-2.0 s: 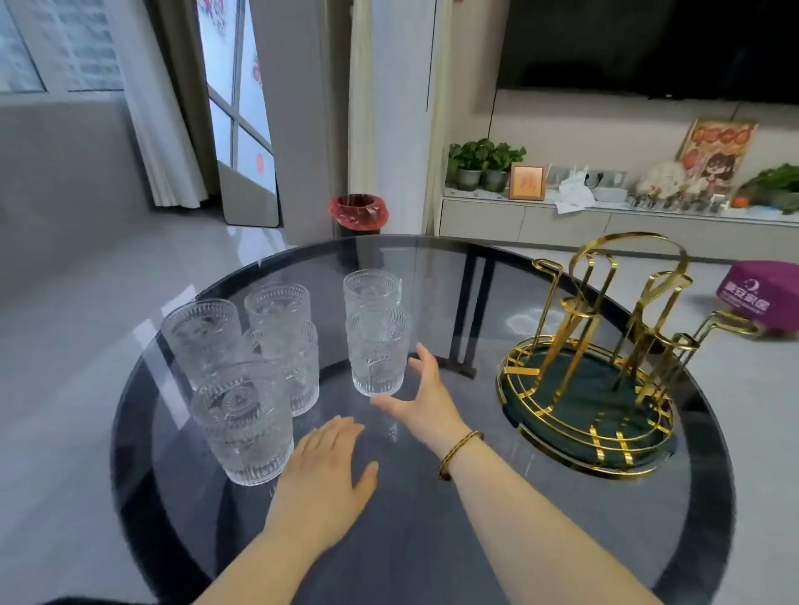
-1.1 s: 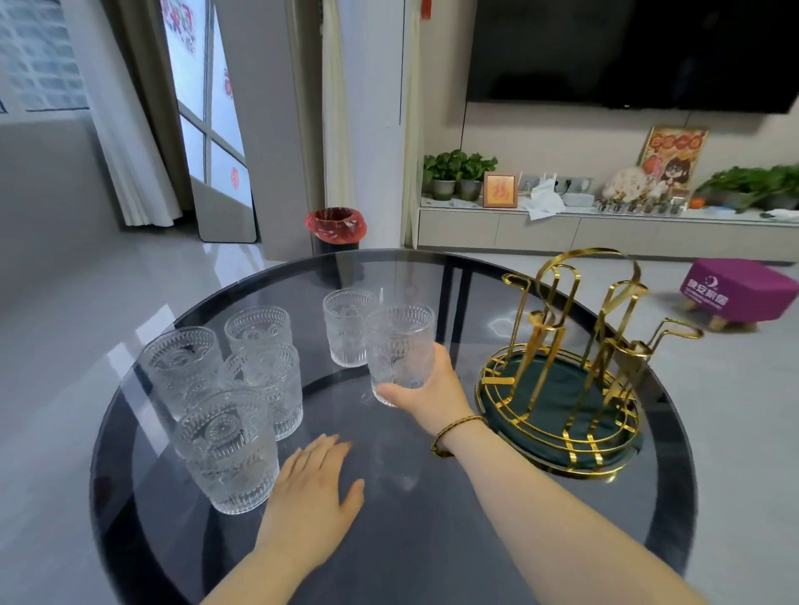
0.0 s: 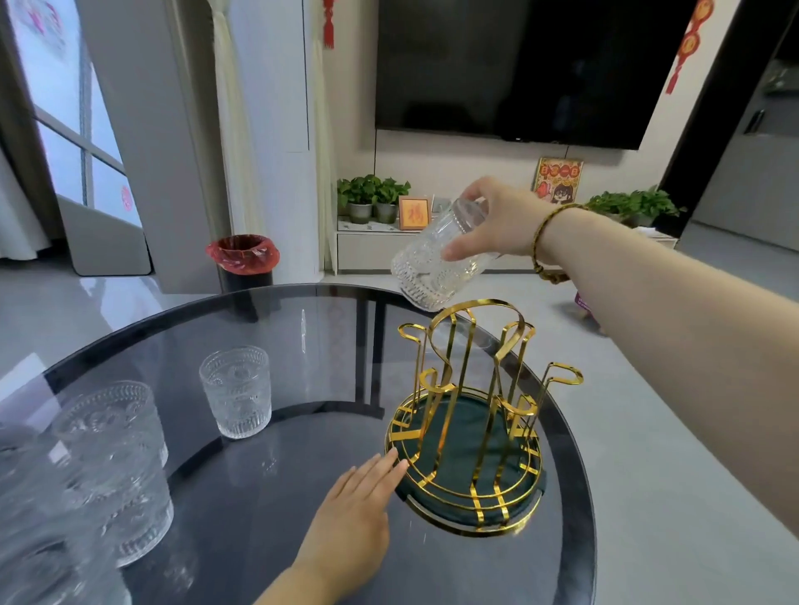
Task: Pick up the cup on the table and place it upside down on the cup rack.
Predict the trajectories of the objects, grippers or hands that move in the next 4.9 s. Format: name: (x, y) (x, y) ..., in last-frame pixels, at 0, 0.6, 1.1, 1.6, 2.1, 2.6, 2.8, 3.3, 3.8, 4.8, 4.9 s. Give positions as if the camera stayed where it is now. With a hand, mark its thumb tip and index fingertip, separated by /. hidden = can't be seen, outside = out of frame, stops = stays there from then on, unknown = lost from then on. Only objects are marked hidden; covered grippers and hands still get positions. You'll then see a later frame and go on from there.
clear ribbed glass cup: (443, 257) (405, 333) (406, 358) (407, 360) stops
clear ribbed glass cup: (237, 392) (237, 392) (237, 392) (237, 392) (237, 392) (237, 392) (237, 392) (237, 392) (237, 392) (306, 335) (347, 314)
left hand: (386, 494)/(407, 440) (387, 494)/(408, 439) (383, 494)/(407, 439) (379, 496)/(407, 441) (379, 495)/(405, 441) (377, 507)/(389, 455) (303, 530)/(312, 473) (229, 558)/(232, 505) outside/(234, 580) (228, 582)/(243, 533) (265, 553)/(276, 495)
right hand: (434, 252)/(455, 196) (400, 340)/(399, 283) (402, 360)/(386, 308) (401, 364)/(389, 312) (400, 356)/(389, 312) (386, 325)/(382, 277) (357, 334)/(350, 300) (235, 462)/(295, 394) (208, 421)/(280, 358) (298, 379)/(350, 311) (345, 358)/(397, 288)

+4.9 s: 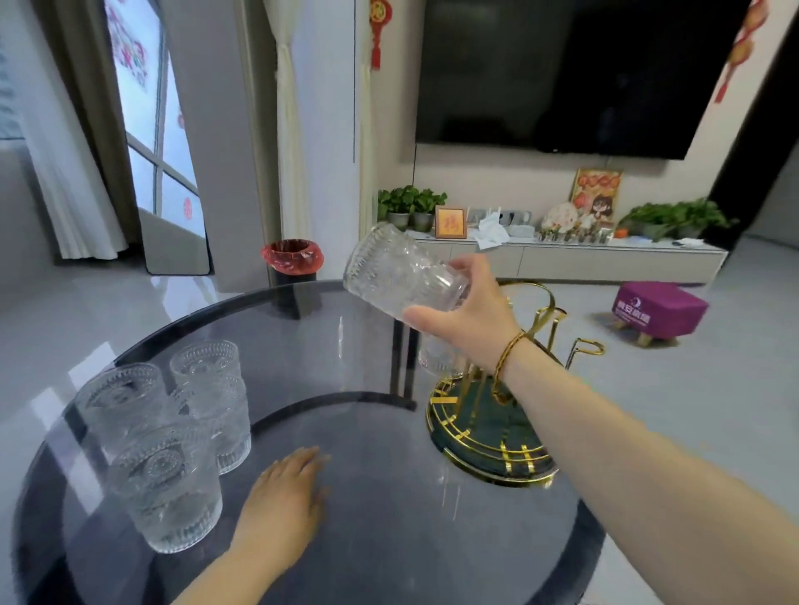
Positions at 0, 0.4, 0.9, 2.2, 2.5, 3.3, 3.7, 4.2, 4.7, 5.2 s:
clear ribbed glass cup: (403, 277) (560, 238) (534, 248) (493, 328) stops
clear ribbed glass cup: (169, 488) (169, 488) (169, 488) (169, 488) (169, 488) (169, 488) (169, 488) (169, 488) (188, 476) (193, 470)
left hand: (327, 475)/(334, 435) (428, 454)/(434, 412) (455, 457)/(457, 422) (445, 464)/(445, 420) (444, 463)/(444, 419) (440, 455)/(443, 416) (403, 530)/(405, 479) outside/(157, 601) (141, 575)/(125, 527) (140, 572)/(126, 524)
right hand: (400, 310)/(440, 261) (554, 243)/(603, 193) (523, 252)/(557, 208) (480, 322)/(472, 288) (480, 325)/(471, 288) (487, 284)/(492, 268) (497, 265)/(489, 257) (240, 467)/(244, 441) (121, 553)/(207, 442) (128, 541)/(206, 444)

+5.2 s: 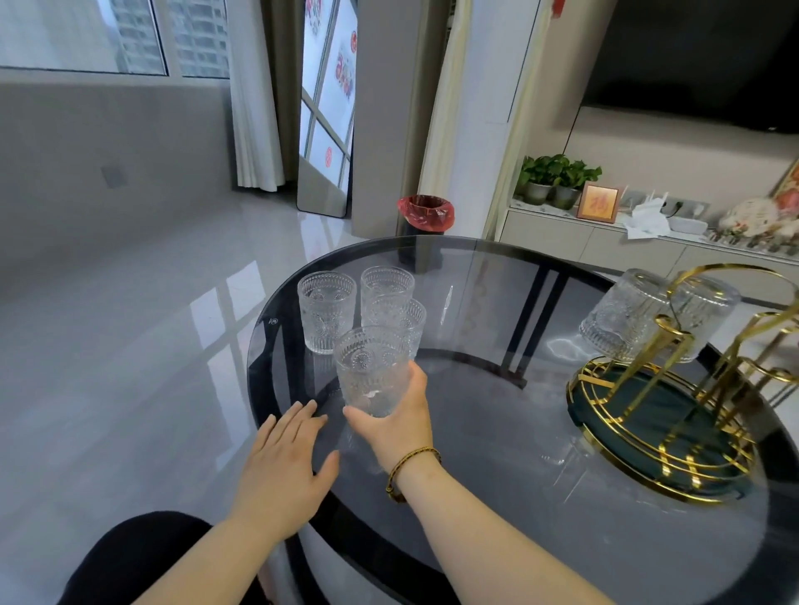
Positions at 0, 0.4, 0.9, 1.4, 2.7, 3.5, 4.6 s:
clear ribbed glass cup: (373, 372) (491, 380) outside outside (762, 350) stops
left hand: (340, 435)/(326, 396) (379, 433)/(373, 393) (598, 449)/(599, 398) (622, 446)/(621, 398) (619, 438)/(622, 391) (605, 427)/(619, 388) (370, 416)/(352, 369)
right hand: (339, 408)/(394, 352) (462, 407)/(506, 343) (797, 433)/outside outside (733, 348)/(751, 299) (735, 342)/(771, 291) (429, 383)/(454, 342)

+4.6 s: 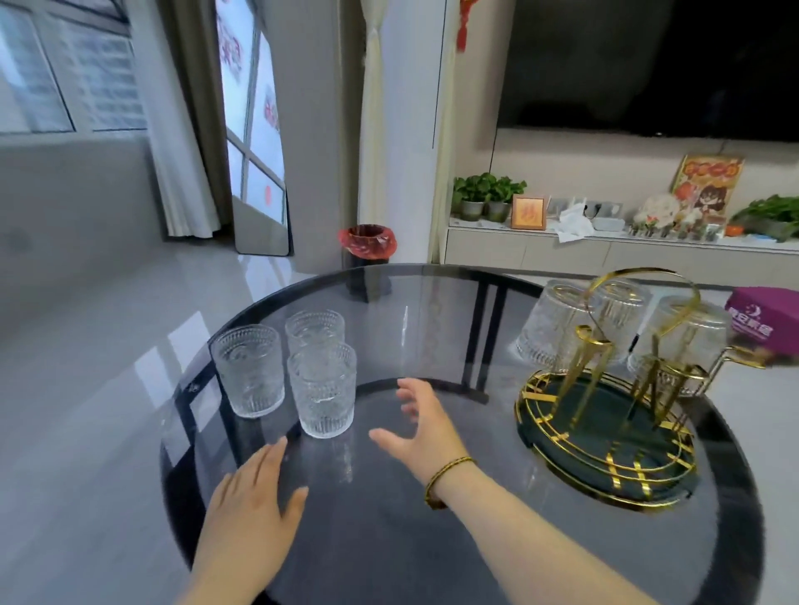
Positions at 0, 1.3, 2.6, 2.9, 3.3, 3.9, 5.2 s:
clear ribbed glass cup: (323, 389) (401, 374) outside (759, 349) (715, 382) (706, 393) (724, 399)
left hand: (306, 481)/(281, 430) (306, 472)/(297, 439) (569, 479)/(567, 418) (569, 476)/(568, 416) (570, 474)/(569, 415) (569, 476)/(567, 414) (348, 470)/(346, 428)
right hand: (364, 432)/(388, 381) (384, 423)/(423, 363) outside (747, 344)/(760, 271) (704, 376)/(717, 317) (696, 377)/(703, 326) (414, 401)/(422, 383)

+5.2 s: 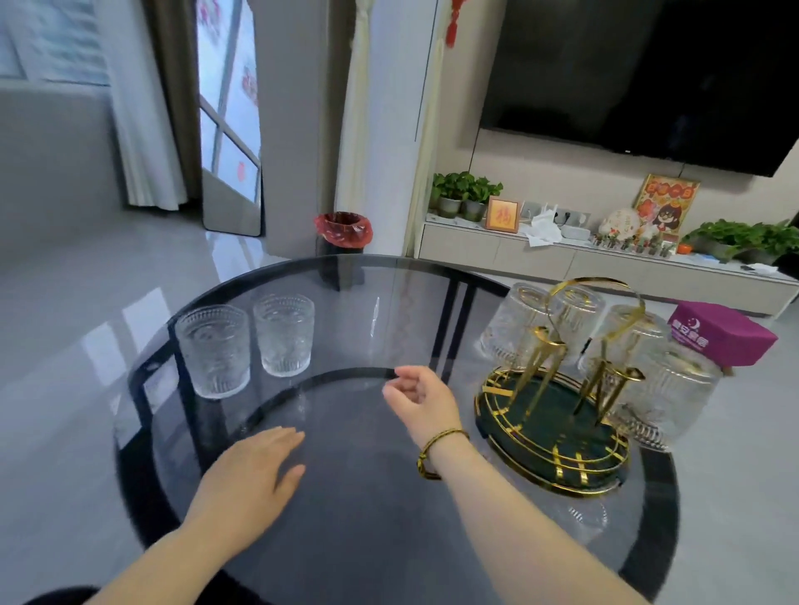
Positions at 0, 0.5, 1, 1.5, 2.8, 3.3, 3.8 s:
clear ribbed glass cup: (285, 334) (285, 334) (288, 335) (413, 360) (636, 357) (592, 389) (592, 403)
left hand: (309, 453)/(309, 412) (292, 488)/(283, 465) (289, 482)/(286, 459) (328, 460)/(333, 420) (498, 458)/(508, 405) (492, 451)/(508, 404) (498, 455)/(509, 403)
right hand: (378, 388)/(387, 371) (254, 366)/(319, 325) (267, 364)/(301, 337) (415, 368)/(449, 335) (634, 344)/(659, 281) (585, 381)/(602, 323) (582, 382)/(592, 327)

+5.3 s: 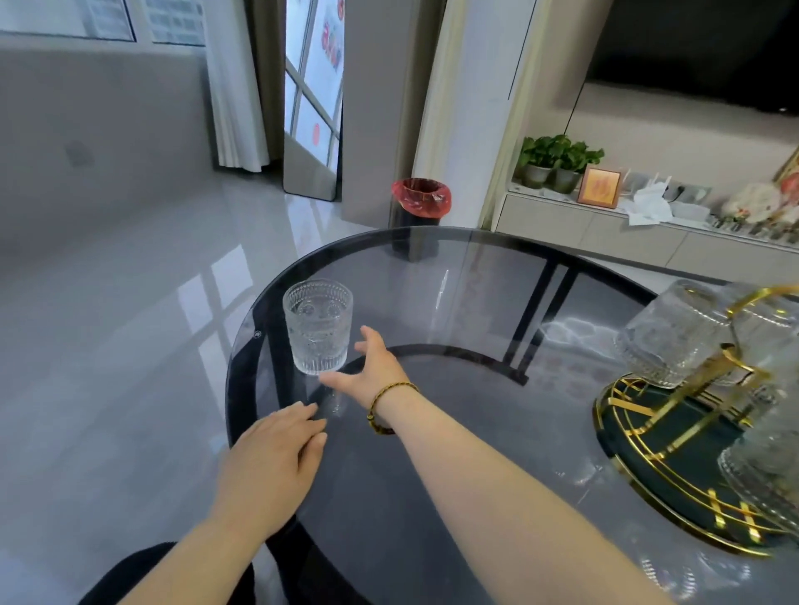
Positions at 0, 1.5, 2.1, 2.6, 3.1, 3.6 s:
clear ribbed glass cup: (318, 327) (735, 305) (711, 340) (668, 385) (665, 388) (669, 392)
left hand: (318, 432)/(325, 418) (588, 482)/(604, 429) (609, 484)/(629, 444) (607, 484)/(629, 445) (608, 486)/(630, 446) (601, 486)/(617, 443)
right hand: (315, 375)/(359, 325) outside (777, 341)/(775, 258) (702, 385)/(694, 309) (698, 389)/(688, 319) (728, 377)/(720, 322)

